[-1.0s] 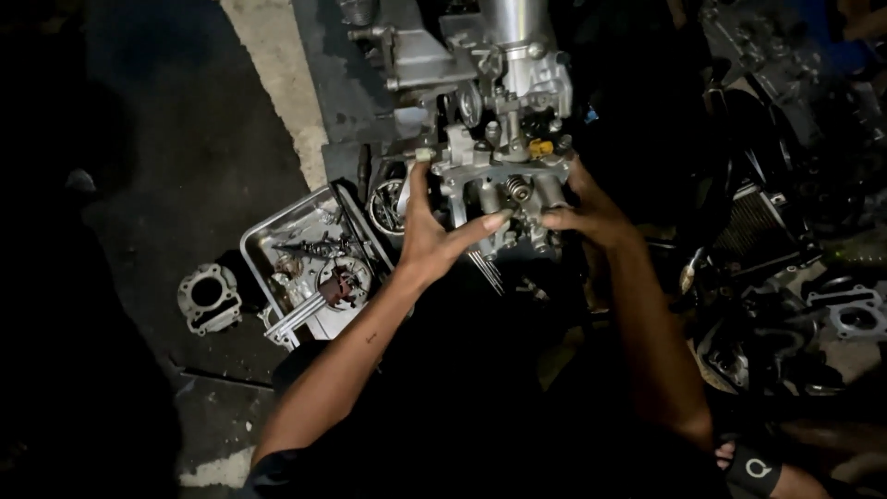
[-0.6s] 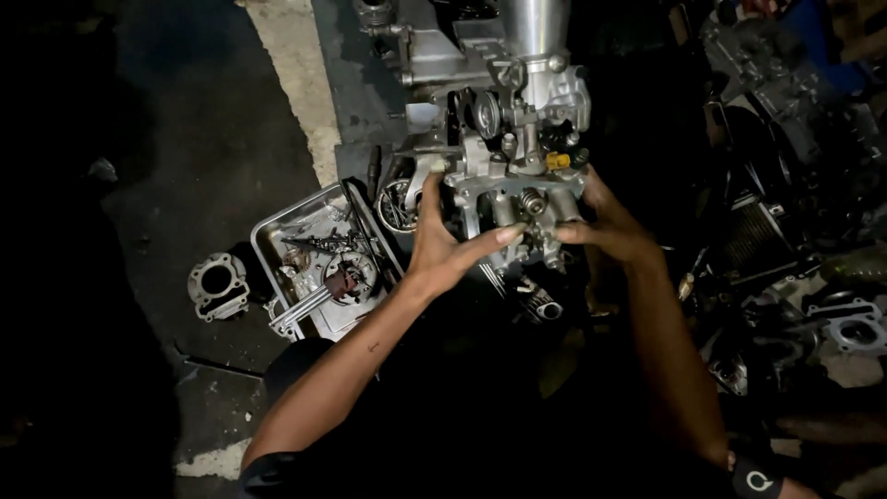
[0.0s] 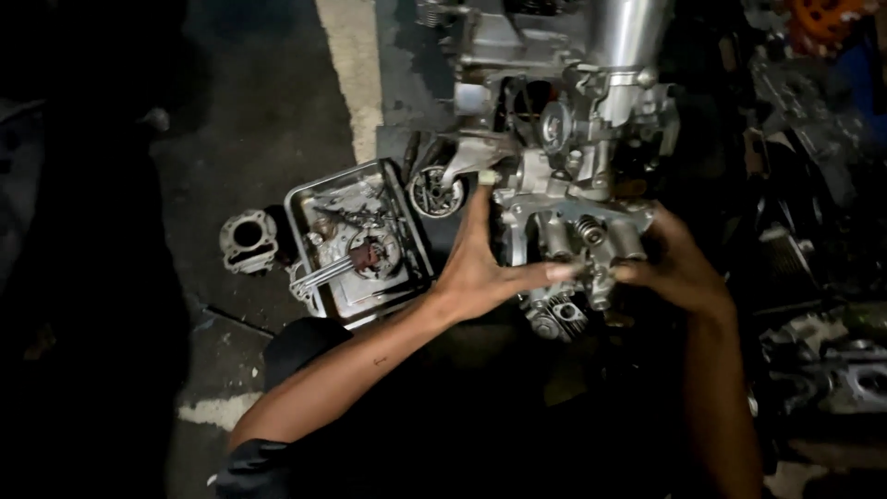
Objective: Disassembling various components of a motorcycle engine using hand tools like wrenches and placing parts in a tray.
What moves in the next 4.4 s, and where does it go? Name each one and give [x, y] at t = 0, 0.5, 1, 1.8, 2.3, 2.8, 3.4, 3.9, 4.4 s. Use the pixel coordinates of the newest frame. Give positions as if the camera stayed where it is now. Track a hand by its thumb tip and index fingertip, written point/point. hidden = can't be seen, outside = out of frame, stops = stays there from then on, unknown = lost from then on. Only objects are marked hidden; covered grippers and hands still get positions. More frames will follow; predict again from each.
cylinder head with attached throttle body: [585, 194] [506, 182] [426, 202] [278, 157] [279, 133] [229, 225] [214, 366] [229, 375] [234, 367]
left hand: [561, 278]/[487, 179] [479, 297]/[400, 207] [391, 276]/[347, 230] [183, 165]/[222, 183] [150, 271]/[175, 264] [123, 304]/[150, 309] [130, 403]/[180, 403] [153, 405]/[203, 411] [188, 403]/[226, 408]
right hand: [611, 276]/[613, 213] [537, 210]/[540, 177] [422, 259]/[458, 211] [265, 181]/[288, 172] [269, 136]/[287, 143] [215, 243]/[259, 215] [231, 378]/[234, 359] [256, 361]/[244, 345] [255, 363]/[245, 346]

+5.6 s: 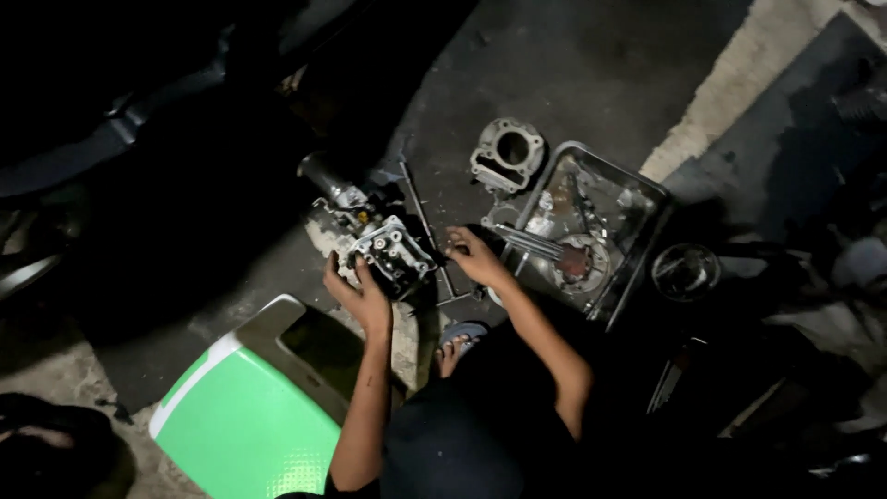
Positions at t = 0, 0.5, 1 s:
T-handle socket wrench: [430, 233] [430, 233] [435, 251]
left hand: [358, 260]/[333, 254] [447, 292]/[455, 267] [450, 277]/[446, 247]
right hand: [445, 253]/[446, 233] [453, 321]/[451, 323] [442, 323]/[439, 314]

